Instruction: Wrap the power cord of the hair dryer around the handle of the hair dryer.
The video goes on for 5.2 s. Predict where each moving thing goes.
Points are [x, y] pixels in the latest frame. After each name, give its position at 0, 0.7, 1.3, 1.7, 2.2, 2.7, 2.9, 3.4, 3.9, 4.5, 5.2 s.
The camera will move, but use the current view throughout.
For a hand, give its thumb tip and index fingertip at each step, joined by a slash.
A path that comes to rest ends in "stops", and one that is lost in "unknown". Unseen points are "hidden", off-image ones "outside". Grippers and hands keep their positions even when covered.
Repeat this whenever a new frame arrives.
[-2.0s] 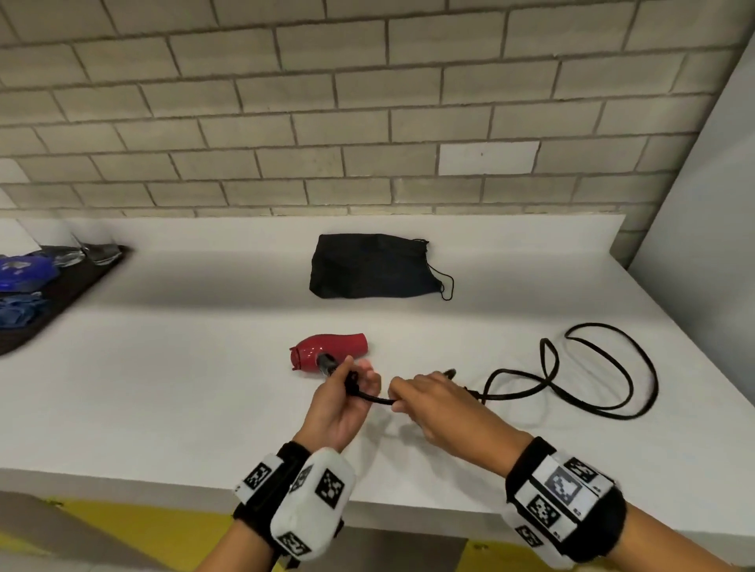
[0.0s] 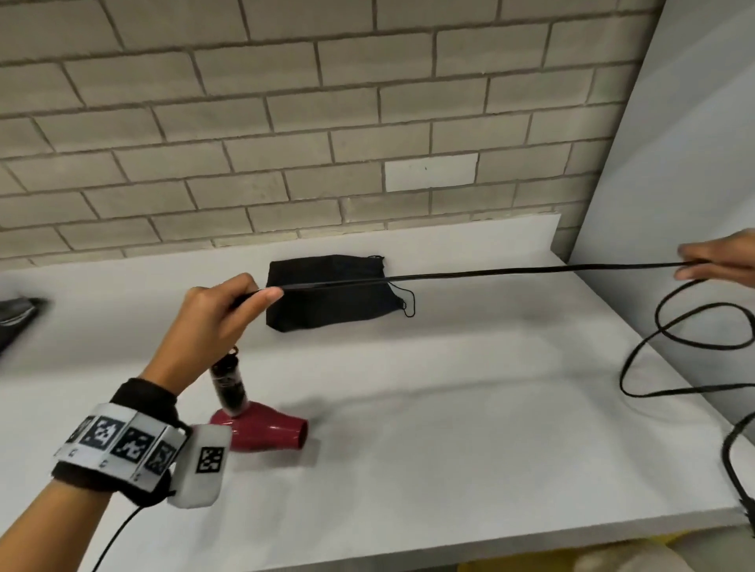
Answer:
red hair dryer with black cord: [250, 425] [374, 460] [341, 469] [382, 476] [390, 507] [391, 509] [392, 510] [390, 497] [398, 497] [389, 482] [406, 481]
left hand: [277, 300]/[254, 320] [362, 313]/[336, 346] [332, 323]/[332, 351] [388, 332]/[411, 367] [373, 349]/[382, 390] [385, 347]/[387, 385] [381, 343]/[387, 379] [376, 330]/[387, 363] [412, 333]/[432, 366] [419, 355]/[426, 379] [397, 344]/[416, 370]
right hand: [753, 274]/[729, 268] [456, 334]/[445, 287] [465, 403]/[458, 398] [429, 377]/[398, 383] [500, 325]/[504, 341] [545, 324]/[510, 293] [469, 359]/[447, 336] [454, 414]/[435, 387] [449, 405]/[427, 415] [447, 371]/[414, 347] [435, 342]/[421, 359]

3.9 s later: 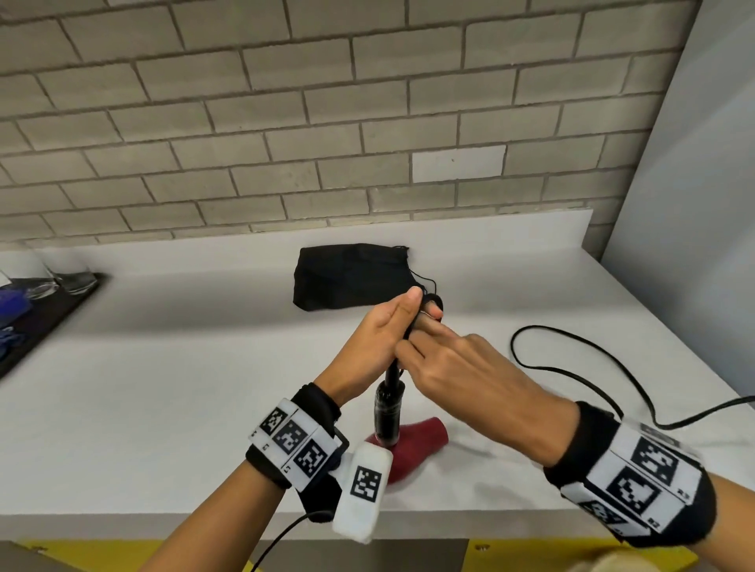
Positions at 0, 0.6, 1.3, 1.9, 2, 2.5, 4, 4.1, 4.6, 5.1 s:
red hair dryer with black cord: [399, 446] [390, 430] [406, 428] [373, 418] [377, 422] [424, 443] [396, 444] [391, 432] [427, 441] [412, 446]
left hand: [419, 288]/[437, 322] [423, 306]/[429, 330] [402, 293]/[419, 318] [362, 253]/[372, 278] [381, 254]/[391, 281] [439, 294]/[449, 327] [430, 295]/[430, 330] [438, 294]/[438, 335] [422, 271]/[429, 295] [414, 268]/[443, 300]
right hand: [450, 357]/[429, 365] [448, 321]/[421, 303] [438, 292]/[425, 310] [596, 351]/[585, 359] [545, 393]/[560, 399] [448, 265]/[440, 279] [537, 299]/[537, 307] [557, 320]/[546, 324] [498, 378]/[501, 372] [455, 370]/[458, 364]

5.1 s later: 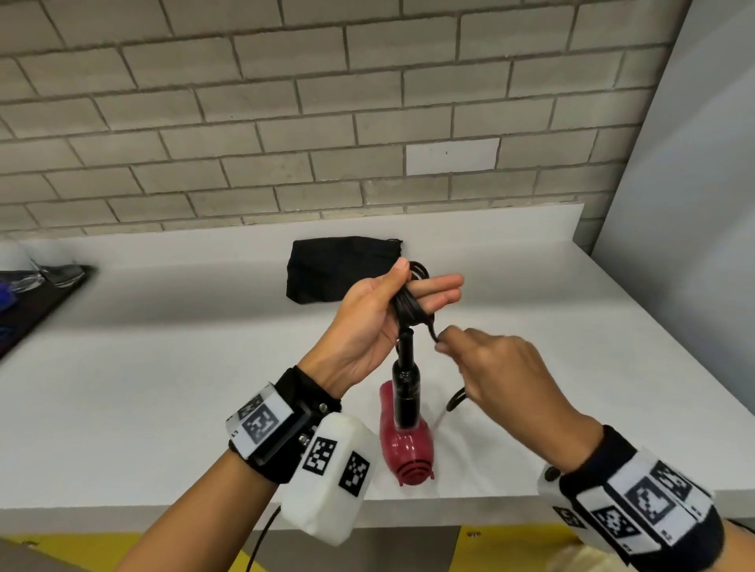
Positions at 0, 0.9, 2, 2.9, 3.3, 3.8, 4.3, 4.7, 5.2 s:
red hair dryer with black cord: [406, 434] [386, 394] [360, 361] [439, 352] [419, 318] [422, 317] [445, 333] [441, 340] [456, 336]
left hand: [409, 258]/[437, 290] [384, 244]/[367, 267] [380, 208]/[367, 233] [458, 217]/[441, 251] [434, 193]/[428, 221] [433, 196]/[425, 223] [439, 199]/[438, 230] [458, 233]/[478, 250] [482, 234]/[468, 304]
right hand: [448, 360]/[452, 354] [499, 314]/[525, 333] [668, 264]/[715, 258] [451, 242]/[455, 254] [455, 212]/[453, 239] [597, 304]/[581, 316] [502, 277]/[498, 277] [496, 302]/[477, 309] [462, 262]/[483, 244]

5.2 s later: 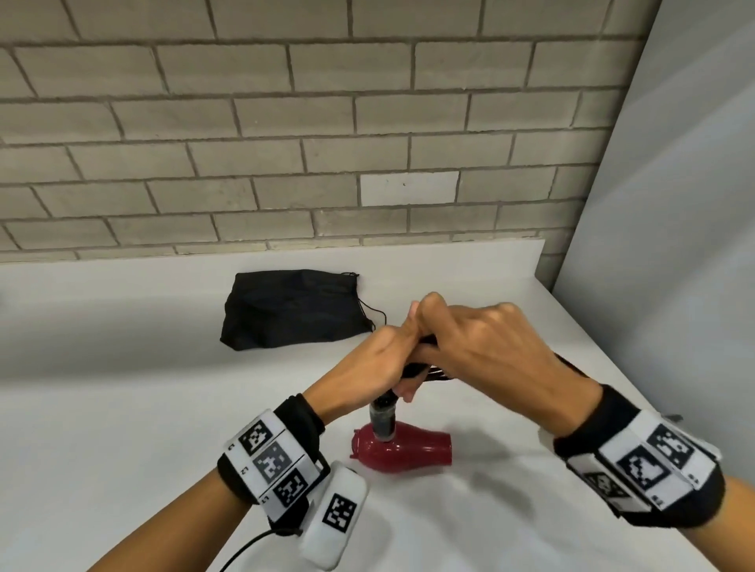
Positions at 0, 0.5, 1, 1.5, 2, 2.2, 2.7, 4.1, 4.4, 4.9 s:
red hair dryer with black cord: [394, 445] [355, 449] [362, 453] [356, 453] [353, 446] [349, 442] [360, 451] [358, 453] [354, 448] [348, 445]
left hand: [428, 306]/[412, 394] [398, 325]/[387, 368] [396, 314]/[383, 359] [399, 345]/[398, 359] [354, 290]/[351, 324] [354, 284]/[353, 319] [386, 310]/[404, 329] [360, 288]/[353, 334] [365, 291]/[354, 335] [327, 285]/[330, 328]
right hand: [403, 343]/[428, 322] [520, 317]/[537, 322] [393, 369]/[379, 317] [403, 352]/[402, 339] [525, 362]/[517, 359] [539, 425]/[520, 402] [470, 436]/[431, 426] [563, 243]/[554, 284] [469, 269]/[516, 195] [493, 360]/[488, 359]

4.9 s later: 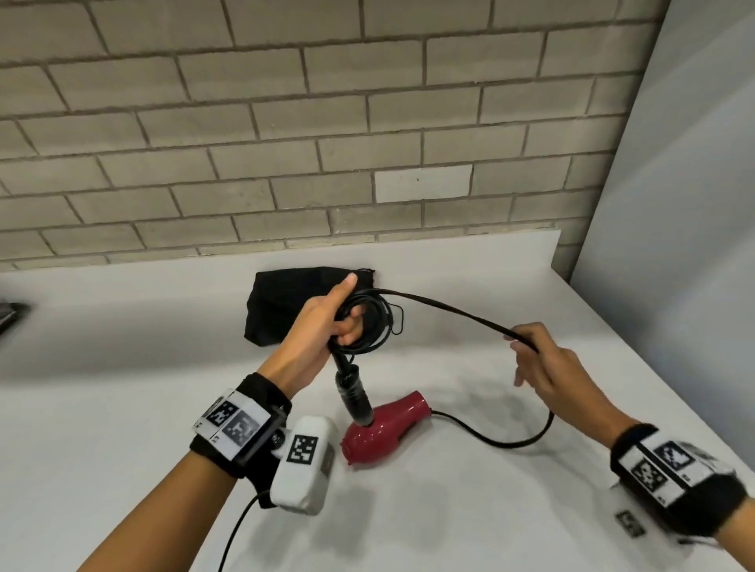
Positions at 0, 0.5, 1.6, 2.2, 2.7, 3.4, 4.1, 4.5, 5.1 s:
red hair dryer with black cord: [376, 430] [388, 443] [404, 452] [404, 444] [402, 450] [405, 451] stops
left hand: [351, 278]/[355, 319] [392, 286]/[407, 318] [439, 324]/[447, 342] [430, 275]/[419, 344] [458, 351]/[421, 355] [444, 296]/[432, 331] [482, 349]/[475, 375] [452, 316]/[441, 360] [461, 325]/[441, 359]
right hand: [515, 347]/[509, 346] [442, 423]/[420, 429] [460, 314]/[476, 325] [435, 332]/[434, 317] [563, 367]/[546, 369] [484, 424]/[482, 433] [434, 351]/[435, 360] [507, 325]/[514, 326] [472, 321]/[458, 328]

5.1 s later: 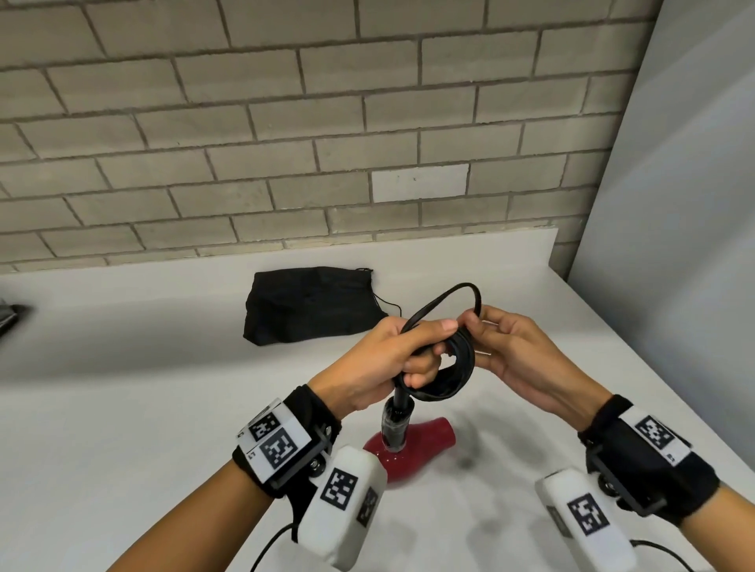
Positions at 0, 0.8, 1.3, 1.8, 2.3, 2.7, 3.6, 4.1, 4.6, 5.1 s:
left hand: [454, 322]/[435, 354] [463, 323]/[446, 348] [454, 311]/[439, 332] [435, 301]/[422, 309] [446, 303]/[430, 321] [437, 294]/[415, 320] [466, 322]/[449, 327] [442, 306]/[431, 319] [444, 309]/[433, 322] [448, 315]/[438, 327]
right hand: [466, 317]/[453, 325] [462, 321]/[458, 316] [455, 311]/[434, 310] [454, 312]/[436, 312] [433, 336]/[418, 326] [432, 398]/[418, 332] [458, 325]/[443, 329] [447, 325]/[468, 310] [456, 319]/[445, 317] [458, 337]/[436, 304]

